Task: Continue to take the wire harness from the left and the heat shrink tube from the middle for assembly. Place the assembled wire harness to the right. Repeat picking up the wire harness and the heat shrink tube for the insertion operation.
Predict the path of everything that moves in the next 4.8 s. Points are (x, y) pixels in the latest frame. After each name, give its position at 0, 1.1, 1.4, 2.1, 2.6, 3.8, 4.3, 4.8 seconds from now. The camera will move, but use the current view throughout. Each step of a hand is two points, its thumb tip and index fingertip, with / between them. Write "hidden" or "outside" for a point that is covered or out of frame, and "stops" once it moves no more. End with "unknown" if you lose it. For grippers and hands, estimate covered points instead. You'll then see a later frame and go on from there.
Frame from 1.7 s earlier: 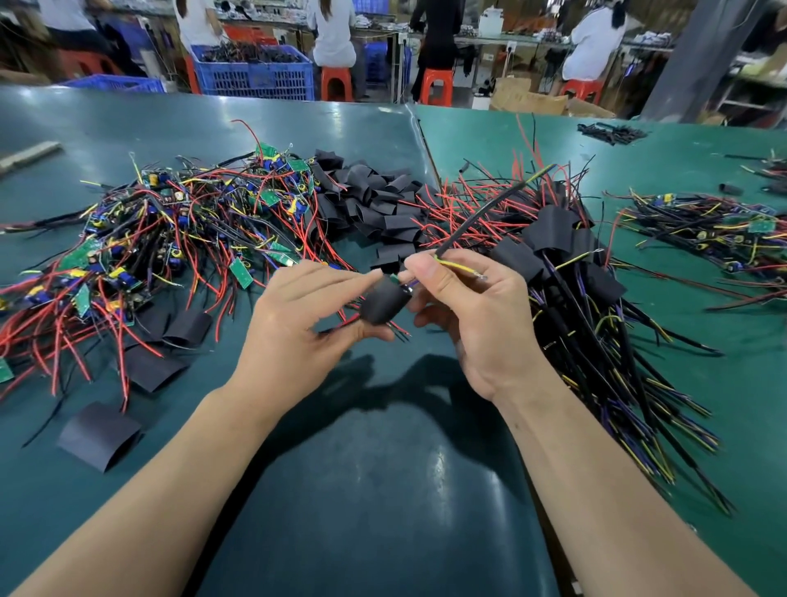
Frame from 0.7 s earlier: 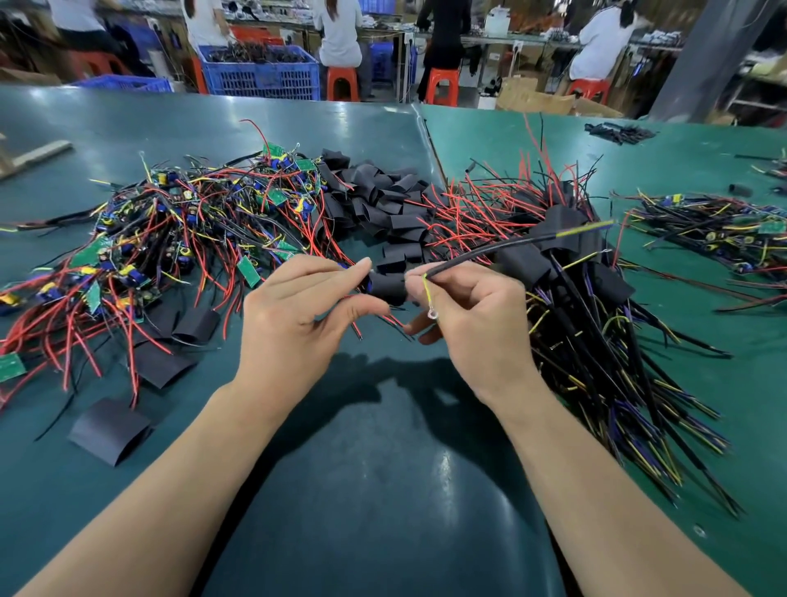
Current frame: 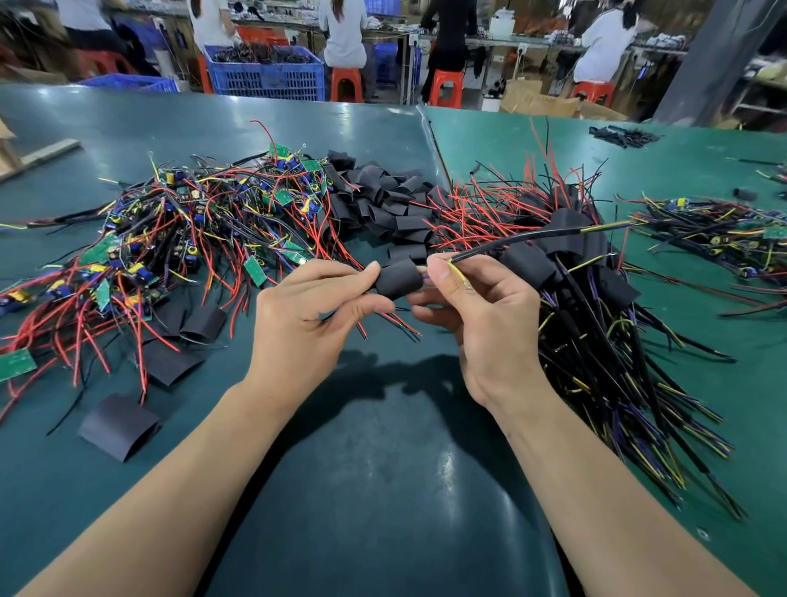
wire harness with circuit board: (425, 270) (595, 248) hidden hidden hidden hidden hidden hidden
black heat shrink tube: (398, 278) (580, 222) (569, 236) stops
wire harness with circuit board: hidden hidden hidden (301, 293) (283, 270) (523, 246) (500, 239) (543, 229)
left hand: (379, 293)/(369, 255) (341, 257)/(342, 238) (347, 264)/(354, 264) (320, 285)/(302, 299) (298, 257)/(294, 246) (386, 302)/(395, 293) (381, 306)/(372, 310) (394, 284)/(395, 277)
right hand: (428, 265)/(430, 266) (557, 234)/(545, 235) (504, 248)/(496, 241) (434, 276)/(427, 259) (424, 285)/(412, 278) (500, 226)/(486, 221) (482, 239)/(493, 214) (540, 227)/(539, 205)

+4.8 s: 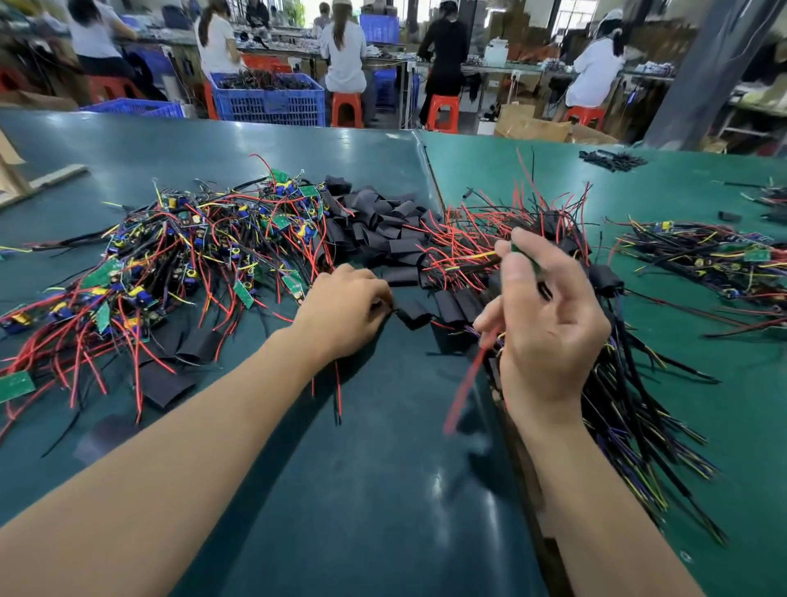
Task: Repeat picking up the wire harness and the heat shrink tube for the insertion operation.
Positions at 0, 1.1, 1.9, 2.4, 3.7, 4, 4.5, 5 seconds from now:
wire harness with circuit board: (521, 259) (481, 282) (490, 287) (491, 286) (469, 306) (466, 296) (438, 306) (437, 301)
black heat shrink tube: (384, 304) (350, 340) (347, 309) (352, 317) (377, 332) (372, 329) (379, 338) (383, 325)
left hand: (386, 306)/(388, 299) (362, 344)/(356, 327) (338, 316)/(346, 296) (345, 321)/(356, 298) (376, 338)/(382, 313) (375, 332)/(379, 310) (381, 342)/(378, 324) (385, 336)/(380, 308)
right hand: (517, 257)/(518, 236) (452, 294)/(457, 264) (463, 298)/(466, 268) (463, 300)/(467, 269) (458, 289)/(448, 309) (435, 295)/(418, 298) (413, 323)/(411, 296) (432, 312)/(447, 293)

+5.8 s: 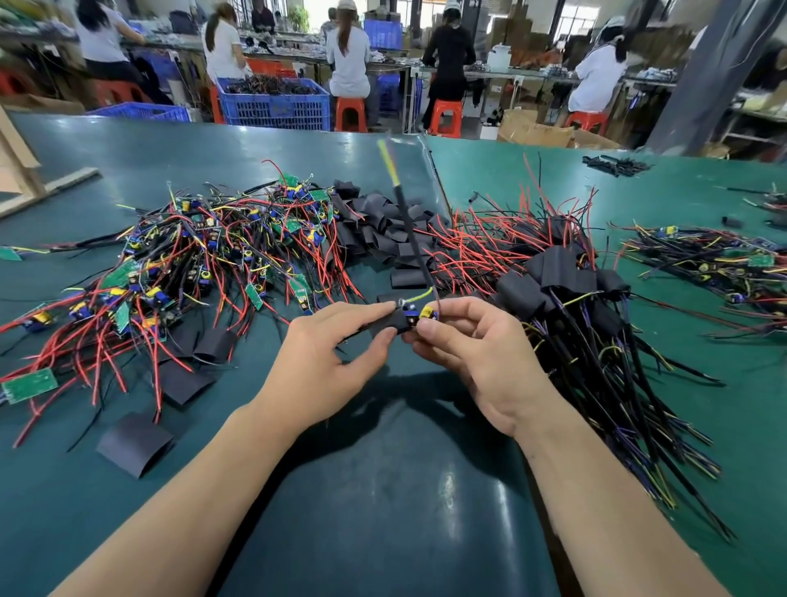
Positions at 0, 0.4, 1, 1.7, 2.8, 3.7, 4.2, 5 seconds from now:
wire harness with circuit board: (421, 313) (418, 320) (416, 324) (419, 333) (416, 332) (419, 320) (430, 311) (435, 309)
black heat shrink tube: (390, 321) (387, 326) (388, 327) (392, 332) (390, 334) (401, 325) (406, 312) (410, 319)
left hand: (387, 330)/(391, 302) (384, 334)/(390, 307) (386, 335)/(392, 307) (400, 344)/(398, 308) (409, 348)/(403, 297) (427, 349)/(417, 274) (395, 325)/(395, 276) (398, 329)/(398, 283)
right hand: (419, 326)/(425, 310) (419, 334)/(421, 314) (420, 337)/(420, 315) (418, 347)/(419, 333) (416, 350)/(418, 332) (419, 337)/(426, 309) (435, 316)/(434, 308) (430, 307)/(425, 292)

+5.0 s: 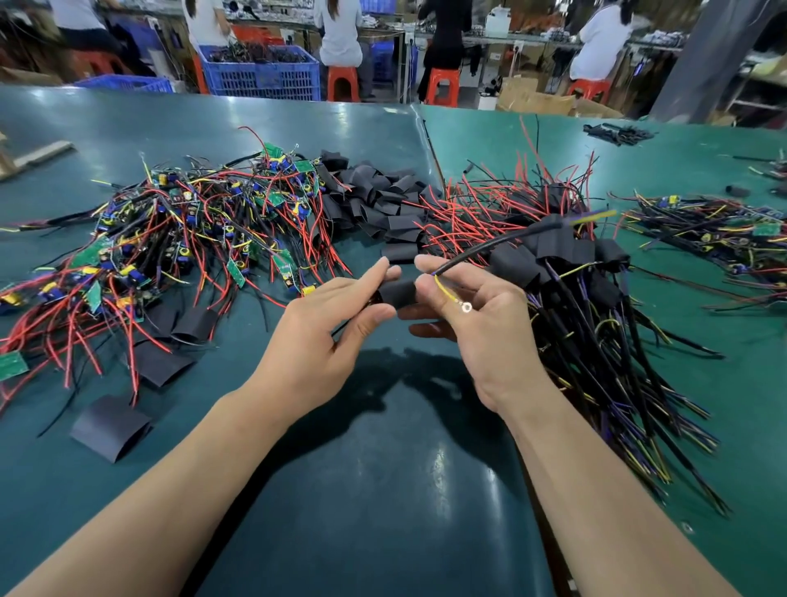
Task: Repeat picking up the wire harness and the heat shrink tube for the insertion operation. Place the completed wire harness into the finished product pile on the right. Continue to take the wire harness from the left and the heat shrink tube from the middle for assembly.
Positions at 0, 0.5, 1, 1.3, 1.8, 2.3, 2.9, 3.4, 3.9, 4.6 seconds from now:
wire harness with circuit board: (423, 282) (497, 242) hidden hidden hidden hidden hidden hidden hidden hidden
black heat shrink tube: (397, 293) (469, 237) hidden hidden hidden hidden hidden hidden hidden hidden
wire harness with circuit board: hidden hidden hidden (322, 311) (300, 294) (451, 259) (559, 237) (521, 252) (517, 252) (482, 262)
black heat shrink tube: hidden hidden hidden hidden hidden hidden (416, 303) (356, 335) (338, 294) (349, 300)
left hand: (384, 303)/(384, 255) (365, 282)/(367, 240) (350, 283)/(361, 271) (342, 302)/(330, 276) (314, 291)/(307, 274) (374, 304)/(371, 281) (417, 313)/(431, 274) (363, 340)/(366, 325) (339, 307)/(329, 255) (350, 317)/(348, 262)
right hand: (418, 280)/(413, 263) (482, 235)/(484, 248) (499, 260)/(488, 247) (435, 292)/(414, 287) (412, 303)/(393, 299) (454, 244)/(443, 245) (546, 230)/(553, 218) (483, 245)/(496, 240) (477, 245)/(491, 243) (444, 263)/(464, 239)

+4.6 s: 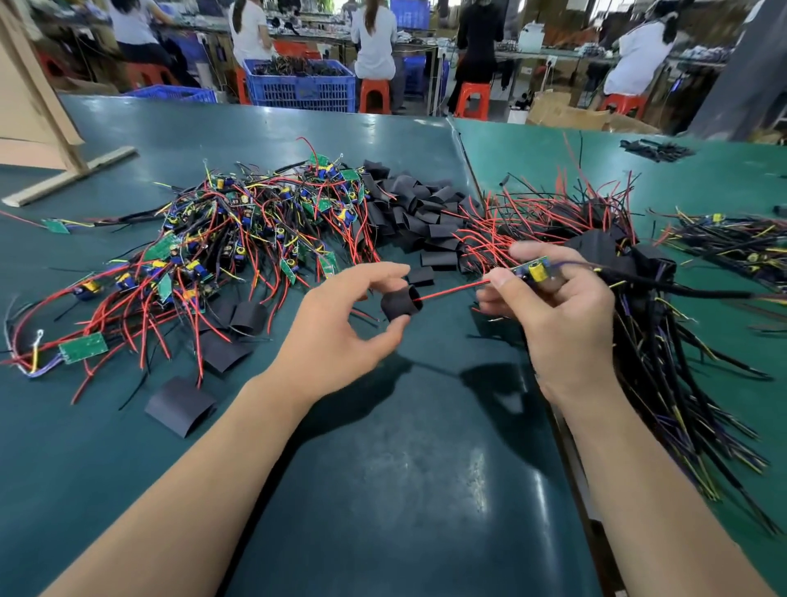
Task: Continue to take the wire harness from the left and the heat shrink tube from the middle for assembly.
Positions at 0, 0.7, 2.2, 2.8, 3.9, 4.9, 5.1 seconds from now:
wire harness with circuit board: (532, 272) (467, 296) (449, 292) (448, 300) (447, 286) (445, 304) (452, 295)
black heat shrink tube: (401, 303) (434, 313) (423, 298) (428, 305) (428, 271) (432, 287) (432, 277)
left hand: (400, 318)/(403, 267) (434, 326)/(436, 275) (424, 308)/(429, 278) (426, 314)/(442, 269) (421, 284)/(414, 252) (420, 284)/(427, 264) (413, 282)/(417, 263)
right hand: (494, 271)/(516, 249) (476, 269)/(473, 253) (457, 299)/(454, 288) (450, 316)/(447, 302) (445, 294)/(456, 292) (439, 308)/(442, 271) (439, 300)/(442, 267)

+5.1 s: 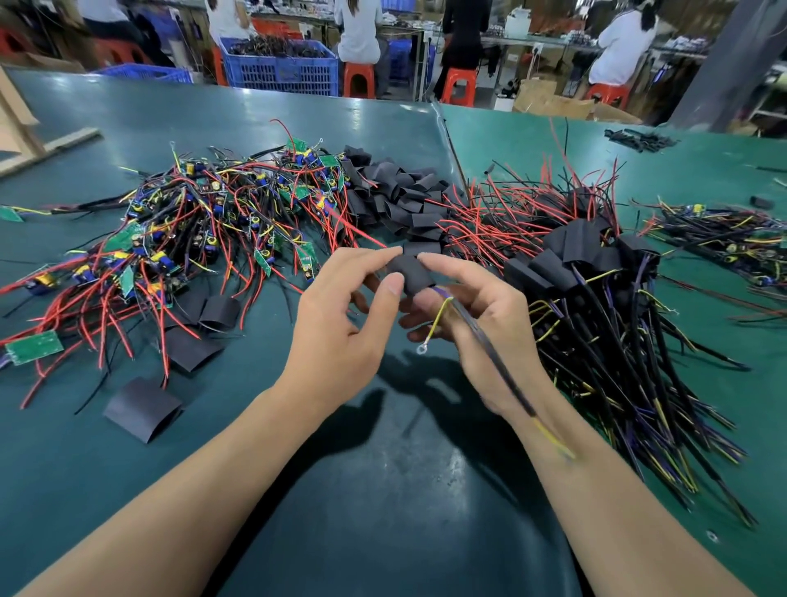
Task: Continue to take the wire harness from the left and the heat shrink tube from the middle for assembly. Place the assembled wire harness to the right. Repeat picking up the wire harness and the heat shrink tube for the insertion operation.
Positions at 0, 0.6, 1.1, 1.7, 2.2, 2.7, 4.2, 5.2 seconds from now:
wire harness with circuit board: hidden hidden (307, 272) (315, 269) (314, 253) (432, 300) (572, 271) (539, 264)
black heat shrink tube: hidden hidden (399, 268) (399, 268) (399, 268) hidden (416, 281) (370, 289)
left hand: (391, 274)/(395, 254) (394, 278)/(407, 268) (341, 291)/(332, 294) (313, 276)/(299, 254) (328, 262)/(319, 235) (409, 305)/(427, 263) (422, 281)/(411, 262) (366, 302)/(376, 259)
right hand: (418, 293)/(421, 258) (556, 240)/(534, 227) (449, 274)/(444, 253) (434, 286)/(423, 283) (422, 291)/(412, 291) (431, 277)/(421, 273) (536, 251)/(580, 253) (506, 253)/(533, 234)

